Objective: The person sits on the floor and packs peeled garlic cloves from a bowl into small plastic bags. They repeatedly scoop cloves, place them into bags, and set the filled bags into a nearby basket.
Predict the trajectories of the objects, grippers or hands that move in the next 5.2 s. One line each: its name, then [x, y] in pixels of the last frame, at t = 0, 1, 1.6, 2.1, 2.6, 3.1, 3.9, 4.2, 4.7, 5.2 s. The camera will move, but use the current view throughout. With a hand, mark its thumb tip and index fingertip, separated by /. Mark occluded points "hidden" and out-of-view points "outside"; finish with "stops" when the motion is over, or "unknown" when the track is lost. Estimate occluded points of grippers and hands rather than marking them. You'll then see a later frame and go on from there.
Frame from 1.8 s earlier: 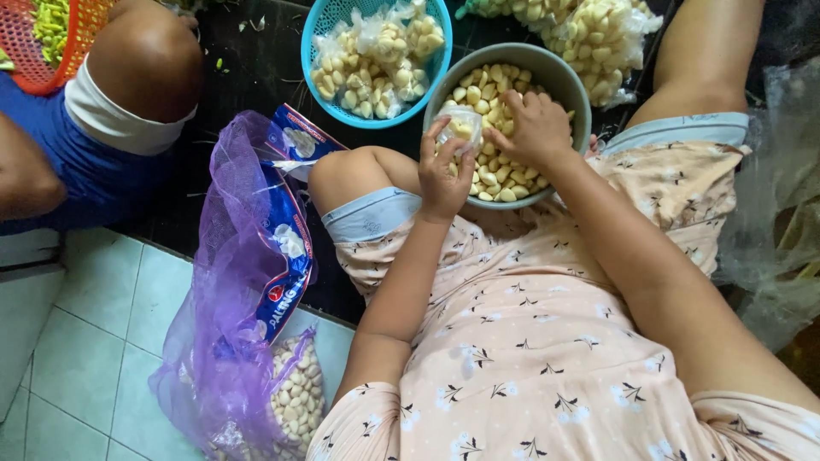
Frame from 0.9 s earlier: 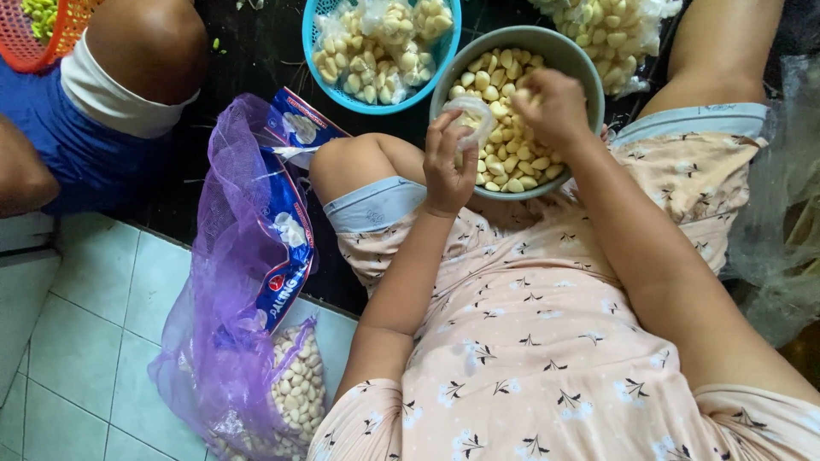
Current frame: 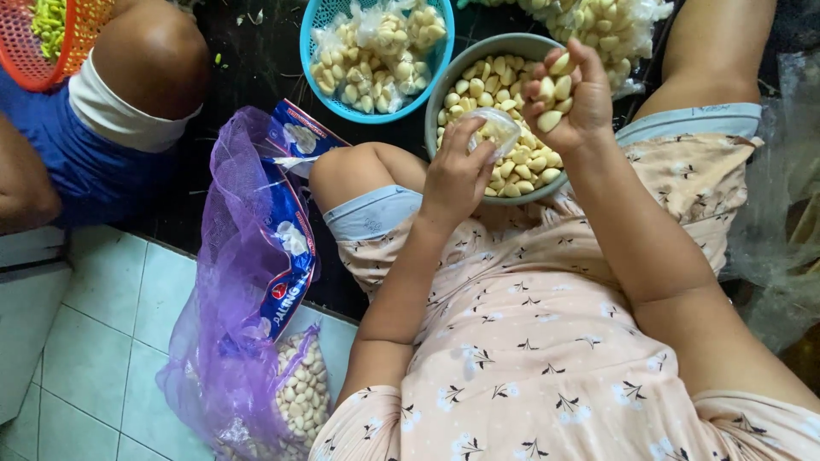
small clear plastic bag: [493, 133] [488, 134] [491, 139] [480, 133] [483, 134] [480, 138] [485, 232] [484, 192] [452, 150] [495, 228]
handful of peeled garlic cloves: [553, 92] [516, 105] [514, 105] [487, 124] hidden hidden hidden hidden hidden hidden
left hand: [490, 155]/[491, 148] [505, 157]/[503, 158] [503, 168]/[498, 166] [493, 158]/[491, 155] [480, 160]/[478, 159] [503, 196]/[450, 122] [492, 235]/[486, 231] [470, 194]/[474, 209] [466, 188]/[466, 198] [482, 212]/[487, 209]
right hand: [562, 43]/[556, 63] [513, 76]/[501, 94] [524, 76]/[502, 94] [514, 111]/[480, 97] [494, 123]/[499, 115] [474, 175]/[470, 163] [493, 239]/[501, 221] [477, 225]/[485, 217] [479, 197]/[490, 197] [494, 213]/[492, 210]

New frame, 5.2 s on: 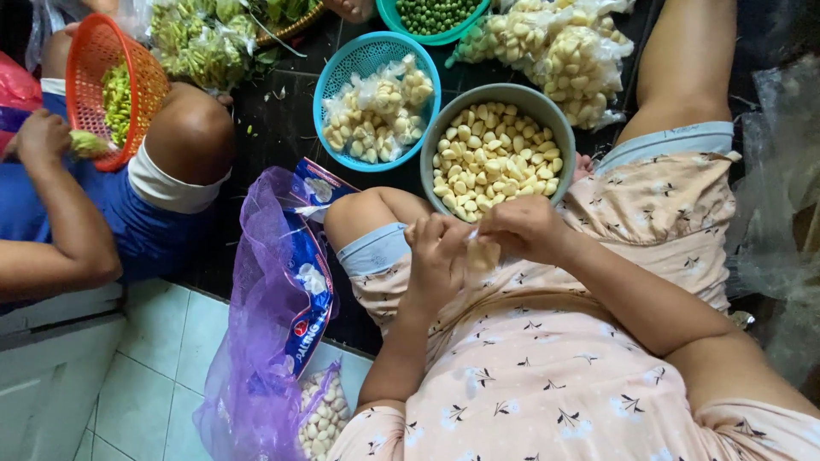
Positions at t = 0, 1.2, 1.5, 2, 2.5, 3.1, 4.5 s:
small clear plastic bag: [482, 251] [497, 238] [479, 226] [473, 217] [477, 216] [479, 218] [333, 75]
left hand: [467, 237]/[473, 234] [483, 224]/[489, 220] [466, 217]/[474, 210] [462, 217]/[453, 203] [472, 212]/[465, 210] [478, 213]/[475, 221] [509, 212]/[514, 207]
right hand: [479, 237]/[478, 234] [478, 202]/[482, 200] [472, 223]/[472, 205] [471, 214]/[469, 210] [475, 212]/[469, 211] [476, 200]/[467, 211] [733, 142]/[770, 131]

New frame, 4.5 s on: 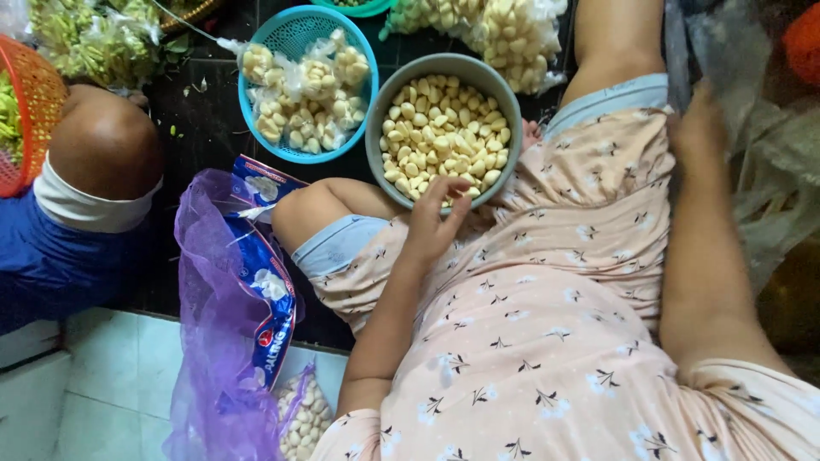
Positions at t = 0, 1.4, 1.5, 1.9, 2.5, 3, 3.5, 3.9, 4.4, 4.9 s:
small clear plastic bag: hidden [439, 108] [423, 129] [439, 115] [405, 131] [427, 150] [420, 162] [428, 157] [440, 163] [423, 164]
left hand: [467, 195]/[472, 189] [436, 170]/[435, 169] [424, 167]/[426, 166] [457, 180]/[447, 164] [419, 178]/[418, 165] [455, 182]/[451, 186] [439, 182]/[437, 172] [422, 174]/[411, 169] [454, 177]/[450, 183] [440, 189]/[443, 178]
right hand: [669, 99]/[701, 86] [456, 164]/[458, 148] [449, 180]/[447, 158] [451, 162]/[463, 151] [448, 183]/[443, 161] [459, 148]/[467, 158] [455, 173]/[446, 155] [448, 192]/[441, 169] [460, 156]/[465, 157] [455, 173]/[456, 176]

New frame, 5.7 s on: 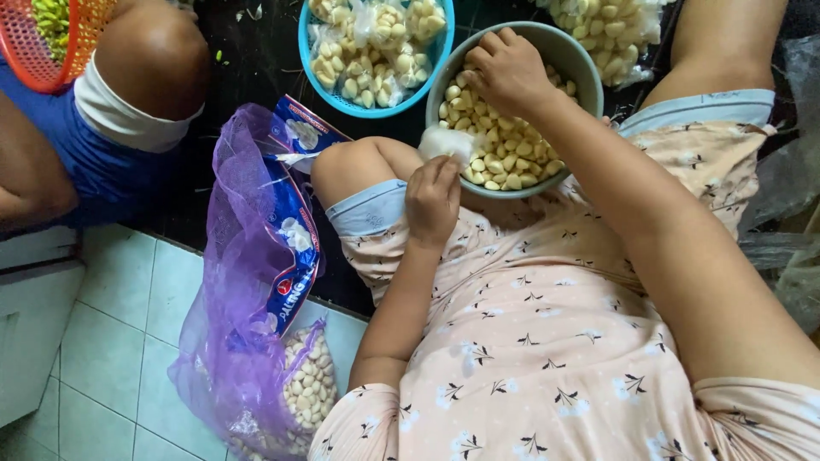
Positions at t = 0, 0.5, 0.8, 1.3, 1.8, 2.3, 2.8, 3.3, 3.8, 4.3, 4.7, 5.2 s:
small clear plastic bag: [446, 145] [445, 146] [425, 139] [440, 117] [480, 123] [478, 138] [487, 132] [481, 121] [477, 126] [455, 121] [460, 120] [464, 123]
handful of peeled garlic cloves: hidden hidden hidden hidden [536, 87] [496, 107] [519, 94] hidden hidden hidden hidden hidden
left hand: [451, 172]/[458, 162] [457, 167]/[454, 155] [441, 160]/[437, 159] [454, 140]/[455, 130] [485, 150]/[489, 140] [493, 156]/[494, 152] [493, 157]/[495, 150] [485, 148]/[486, 139] [484, 151]/[482, 143] [463, 141]/[464, 140] [473, 141]/[470, 142] [474, 143]/[469, 142]
right hand: [461, 72]/[467, 54] [449, 122]/[448, 95] [463, 150]/[467, 110] [484, 124]/[488, 100] [539, 49]/[530, 55] [472, 94]/[481, 97] [500, 75]/[501, 81] [504, 104]/[510, 105] [503, 90]/[482, 94] [488, 121]/[512, 82] [491, 127]/[506, 102] [503, 103]/[516, 96]

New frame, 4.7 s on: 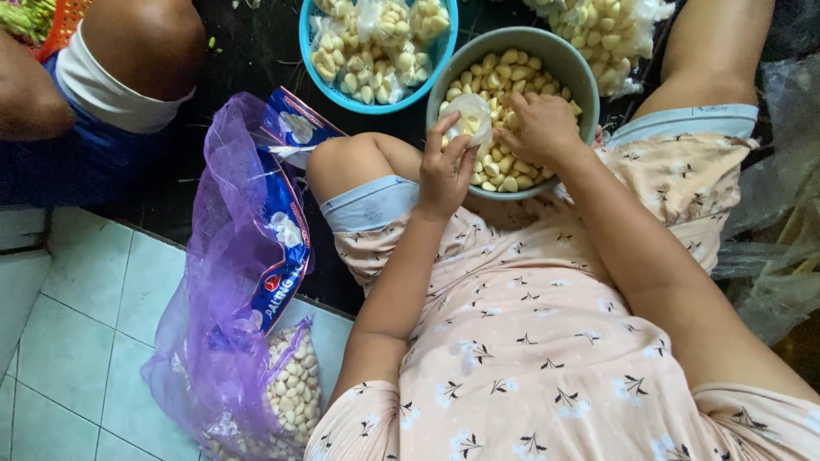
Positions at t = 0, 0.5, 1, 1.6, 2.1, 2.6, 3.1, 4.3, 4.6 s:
small clear plastic bag: [465, 120] [470, 123] [473, 124] [480, 133] [473, 137] [464, 130] [528, 178] [467, 147] [491, 161]
handful of peeled garlic cloves: hidden [519, 103] [539, 109] [509, 94] [486, 119] hidden hidden hidden hidden
left hand: [477, 142]/[473, 142] [477, 144]/[473, 143] [480, 149]/[480, 144] [496, 157]/[495, 152] [495, 156]/[494, 153] [476, 161]/[453, 116] [505, 239]/[517, 241] [489, 186]/[478, 195] [494, 175]/[490, 182]
right hand: [492, 130]/[507, 106] [506, 107]/[518, 101] [545, 80]/[539, 81] [508, 77]/[500, 84] [469, 120]/[460, 114] [470, 158]/[490, 151] [550, 135]/[539, 113] [509, 194]/[516, 190] [511, 166]/[514, 167]

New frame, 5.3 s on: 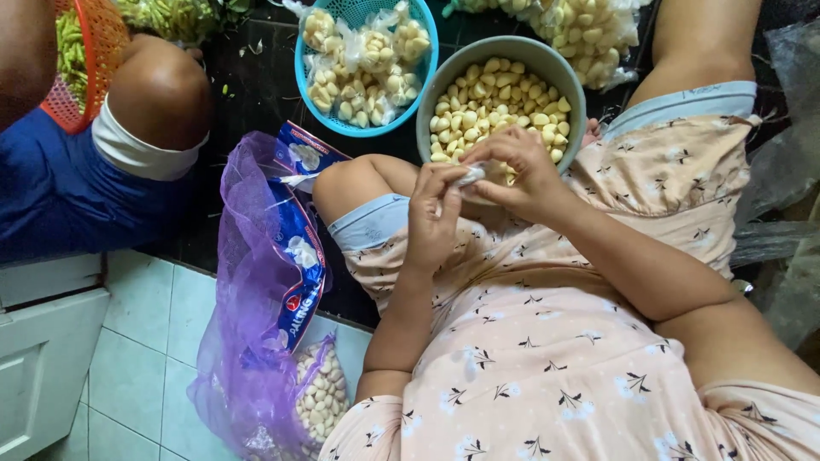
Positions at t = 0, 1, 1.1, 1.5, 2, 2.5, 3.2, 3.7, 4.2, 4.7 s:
small clear plastic bag: [477, 186] [424, 147] [415, 134] [352, 9] stops
small clear plastic bag: hidden hidden hidden hidden hidden [500, 116] [477, 94] [463, 108] [476, 127] [479, 96]
left hand: [455, 181]/[471, 174] [406, 127]/[403, 132] [394, 116]/[389, 121] [382, 57]/[382, 58] [475, 159]/[477, 157] [485, 158]/[493, 150] [370, 144]/[368, 132] [480, 164]/[480, 150] [488, 156]/[485, 166] [484, 160]/[484, 152]
right hand: [466, 187]/[467, 167] [504, 150]/[507, 136] [513, 148]/[516, 134] [750, 158]/[806, 148] [797, 163]/[799, 160] [489, 246]/[486, 241] [585, 90]/[593, 88] [484, 161]/[485, 128] [490, 146]/[504, 144] [503, 145]/[504, 135]

